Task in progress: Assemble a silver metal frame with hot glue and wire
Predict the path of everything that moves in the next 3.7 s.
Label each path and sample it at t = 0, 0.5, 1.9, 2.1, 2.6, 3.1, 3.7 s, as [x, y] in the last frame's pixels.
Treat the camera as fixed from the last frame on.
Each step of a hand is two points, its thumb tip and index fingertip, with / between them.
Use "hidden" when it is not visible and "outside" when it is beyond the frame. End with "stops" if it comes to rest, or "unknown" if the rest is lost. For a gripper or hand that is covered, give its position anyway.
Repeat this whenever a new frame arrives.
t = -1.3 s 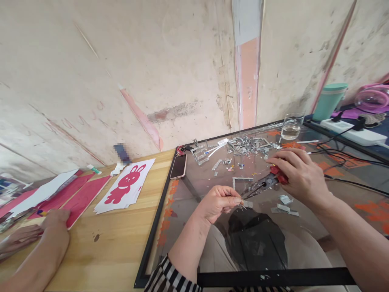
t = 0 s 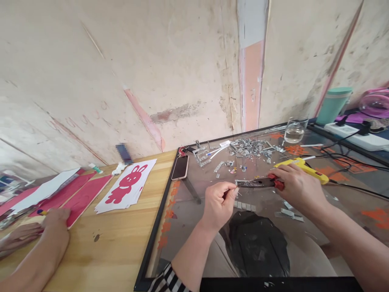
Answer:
red-handled needle-nose pliers: [267, 182] [271, 177] [274, 196] [274, 195] [265, 183] [269, 181] [268, 184]
small silver wire pieces: [238, 193] [238, 194] [255, 231] [253, 230] [236, 194] [240, 195] [242, 194]
left hand: [237, 189]/[240, 194] [238, 189]/[239, 194] [252, 224]/[254, 222] [253, 221]/[254, 221] [237, 192]/[239, 196] [240, 192]/[240, 196] [241, 191]/[242, 194]
right hand: [278, 180]/[270, 179] [282, 175]/[270, 167] [277, 180]/[265, 176] [279, 180]/[266, 178] [276, 180]/[271, 181] [279, 179]/[267, 173] [279, 182]/[267, 179]

